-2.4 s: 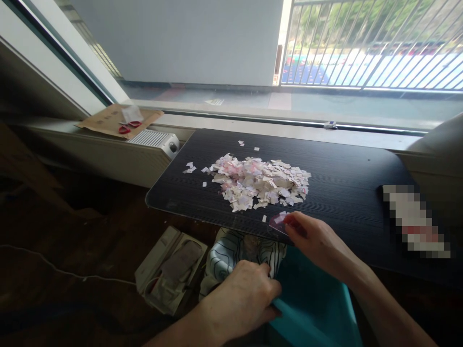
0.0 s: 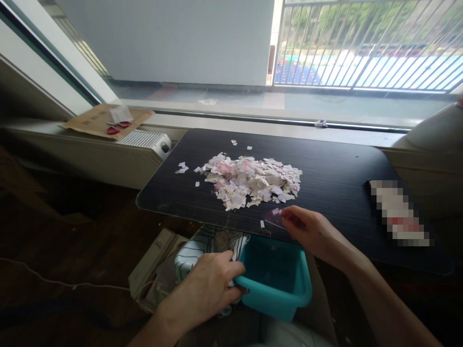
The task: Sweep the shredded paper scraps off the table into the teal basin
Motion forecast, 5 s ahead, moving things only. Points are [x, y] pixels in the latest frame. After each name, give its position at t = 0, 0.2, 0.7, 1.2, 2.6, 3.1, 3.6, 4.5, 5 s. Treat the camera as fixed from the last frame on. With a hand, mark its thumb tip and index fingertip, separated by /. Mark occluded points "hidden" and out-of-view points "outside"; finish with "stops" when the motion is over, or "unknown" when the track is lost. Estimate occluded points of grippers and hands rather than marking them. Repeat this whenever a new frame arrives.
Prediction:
teal plastic basin: [273, 277] [272, 278] [277, 280] [280, 281] [282, 281] [283, 282] [305, 289] [294, 285] [293, 284]
clear pink plastic set square: [276, 218] [271, 231] [293, 224] [297, 222] [292, 218] [289, 230] [292, 208] [304, 236] [292, 210]
white cloth with black stripes: [209, 251] [207, 251] [210, 251] [213, 250] [215, 249] [216, 249] [233, 252] [226, 250] [225, 249]
left hand: [238, 290]/[235, 288] [237, 290]/[233, 288] [241, 288]/[238, 288] [245, 288]/[241, 289] [245, 291]/[242, 287] [247, 291]/[243, 287] [265, 305]/[259, 300] [256, 293]/[251, 291] [257, 295]/[251, 291]
right hand: [287, 224]/[282, 224] [282, 231]/[278, 235] [303, 223]/[300, 224] [307, 224]/[303, 225] [300, 224]/[298, 226] [301, 230]/[300, 235] [298, 209]/[296, 209] [312, 237]/[313, 246] [297, 212]/[296, 215]

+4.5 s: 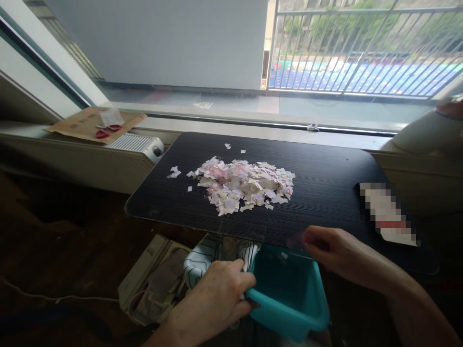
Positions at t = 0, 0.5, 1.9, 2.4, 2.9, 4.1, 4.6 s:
teal plastic basin: [288, 290] [287, 290] [283, 288] [284, 288] [283, 288] [277, 263] [276, 279]
clear pink plastic set square: [297, 240] [285, 214] [284, 219] [291, 232] [284, 233] [283, 184] [279, 207]
white cloth with black stripes: [218, 256] [218, 255] [214, 257] [215, 256] [214, 257] [214, 253] [207, 268]
left hand: [250, 301]/[245, 299] [250, 302]/[244, 299] [244, 303]/[240, 300] [246, 300]/[241, 298] [246, 299]/[241, 298] [252, 290]/[246, 283] [249, 300]/[246, 291]
right hand: [304, 241]/[306, 250] [290, 215]/[289, 219] [293, 224]/[291, 226] [300, 232]/[298, 236] [298, 237]/[295, 240] [295, 187]/[287, 181] [292, 207]/[285, 200]

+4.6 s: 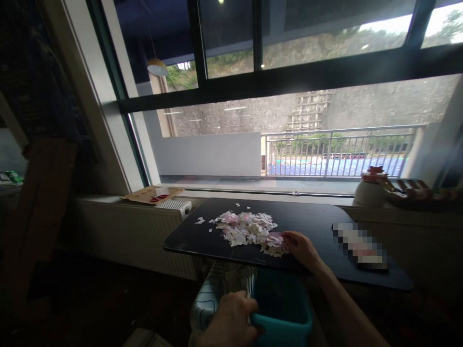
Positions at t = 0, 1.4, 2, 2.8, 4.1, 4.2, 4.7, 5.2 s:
teal plastic basin: [281, 306] [299, 324] [300, 327] [305, 338] [301, 339] [302, 340] [301, 343] outside
clear pink plastic set square: [276, 238] [292, 250] [295, 248] [296, 250] [296, 246] stops
white cloth with black stripes: [221, 289] [232, 300] [232, 304] [233, 307] [232, 311] [234, 310] [228, 321] [225, 324]
left hand: [258, 329]/[255, 324] outside outside outside outside outside outside outside
right hand: [285, 235]/[281, 234] [299, 251]/[298, 248] [301, 250]/[302, 249] [301, 252]/[302, 249] [301, 243]/[304, 230] [284, 242]/[281, 235] [239, 311]/[229, 305] [239, 311]/[231, 310]

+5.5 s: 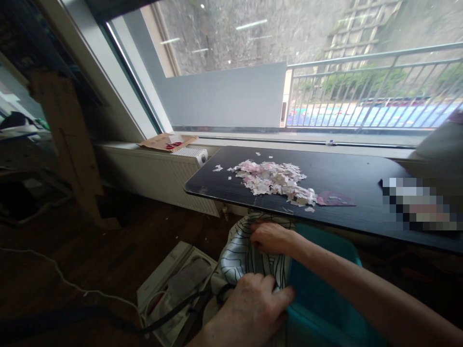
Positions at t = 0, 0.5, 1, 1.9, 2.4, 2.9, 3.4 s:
white cloth with black stripes: [248, 258] [251, 258] [259, 268] [259, 265] [255, 261] stops
left hand: [281, 316]/[289, 300] [279, 312]/[290, 299] [233, 289]/[246, 281] [229, 288]/[243, 286] [228, 287]/[243, 284] [228, 282]/[244, 278] [226, 284]/[243, 279]
right hand: [259, 245]/[257, 249] [259, 230]/[254, 234] [258, 230]/[252, 231] [257, 229]/[256, 229] [288, 228]/[282, 232] [321, 250]/[314, 257] [296, 217]/[289, 229]

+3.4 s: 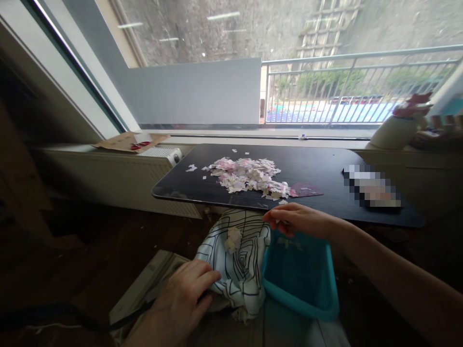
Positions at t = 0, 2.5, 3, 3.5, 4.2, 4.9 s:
teal plastic basin: [300, 270] [288, 149] [286, 151] [294, 196] [305, 255] [287, 257]
white cloth with black stripes: [234, 260] hidden hidden [235, 253] [217, 249] [219, 243]
right hand: [269, 213]/[264, 224] [284, 127]/[269, 126] [282, 133]/[268, 133] unknown

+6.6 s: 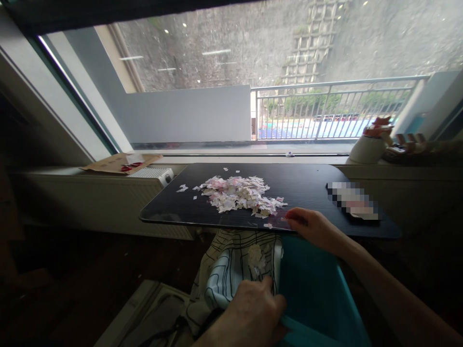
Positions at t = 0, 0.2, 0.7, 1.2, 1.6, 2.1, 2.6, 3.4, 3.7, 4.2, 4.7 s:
teal plastic basin: [318, 294] [318, 293] [316, 290] [308, 290] [299, 285] [283, 280] [275, 275] [275, 276] [276, 276] stops
clear pink plastic set square: [281, 221] [284, 217] [274, 211] [279, 210] [277, 208] [292, 203] [287, 202] [283, 206] [284, 201] [288, 199] [297, 209]
white cloth with black stripes: [242, 265] [242, 265] [240, 265] [234, 263] [228, 264] [214, 262] [209, 260] [209, 261] [209, 260] [211, 259] [213, 260]
left hand: [284, 328]/[276, 317] [286, 330]/[277, 317] [281, 327]/[273, 313] [278, 322]/[269, 314] [267, 317]/[262, 310] [250, 310]/[248, 304] [244, 301]/[245, 297] [244, 303]/[245, 298] [246, 302]/[247, 297] [248, 297]/[248, 292] [251, 297]/[250, 295]
right hand: [288, 219]/[286, 222] [289, 220]/[287, 222] [283, 214]/[280, 215] [287, 212]/[283, 211] [286, 209]/[283, 211] [297, 204]/[295, 205] [296, 203]/[293, 204] [294, 208]/[290, 209] [296, 205]/[290, 203] [301, 201]/[293, 199] [310, 211]/[303, 210]

